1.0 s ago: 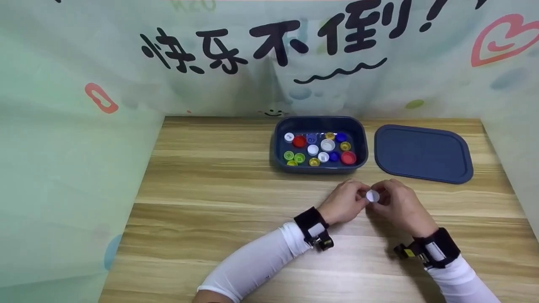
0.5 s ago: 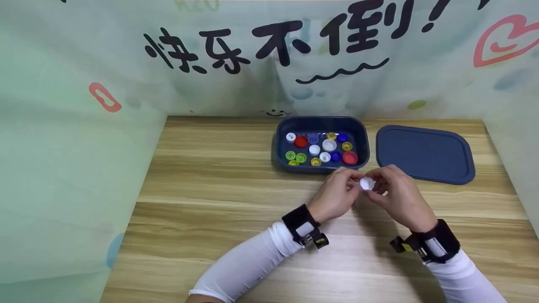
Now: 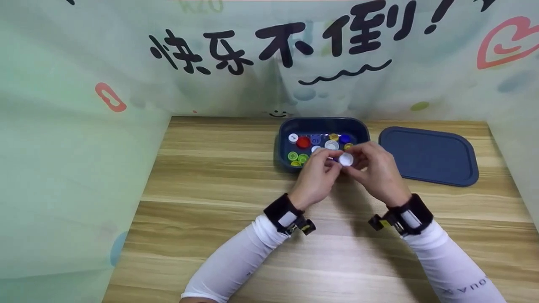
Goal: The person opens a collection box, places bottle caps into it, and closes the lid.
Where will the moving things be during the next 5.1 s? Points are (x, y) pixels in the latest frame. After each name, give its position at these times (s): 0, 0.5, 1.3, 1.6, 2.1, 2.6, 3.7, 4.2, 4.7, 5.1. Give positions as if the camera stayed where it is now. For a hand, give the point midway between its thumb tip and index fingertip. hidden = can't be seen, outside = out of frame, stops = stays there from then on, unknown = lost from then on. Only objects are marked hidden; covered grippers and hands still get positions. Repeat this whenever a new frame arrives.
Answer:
white bottle cap: (346, 159) (317, 145) (288, 144) stops
dark blue box lid: (428, 156) (428, 156) (428, 156) (428, 156) (428, 156) (428, 156) (430, 169) (419, 196) (384, 210) (356, 213)
left hand: (340, 153) (312, 139) (293, 132) (293, 131) (283, 140) (262, 152) unknown
right hand: (345, 155) (317, 140) (306, 138) (318, 135) (373, 133) (441, 144) (482, 172) (470, 197) (431, 211) (401, 212)

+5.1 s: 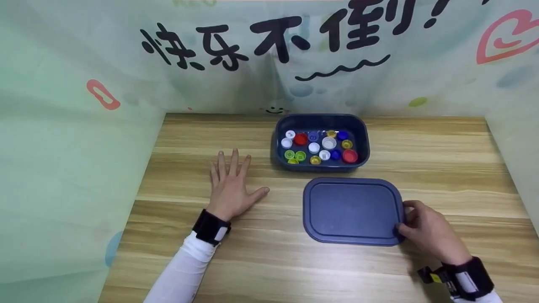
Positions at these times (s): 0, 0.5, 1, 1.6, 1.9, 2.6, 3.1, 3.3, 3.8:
dark blue box lid: (354, 211) (335, 211) (326, 210) (326, 208) (327, 208) (329, 172) (325, 136) stops
right hand: (399, 209) (379, 207) (370, 205) (371, 206) (370, 206) (377, 171) (369, 131) (366, 128) (362, 129)

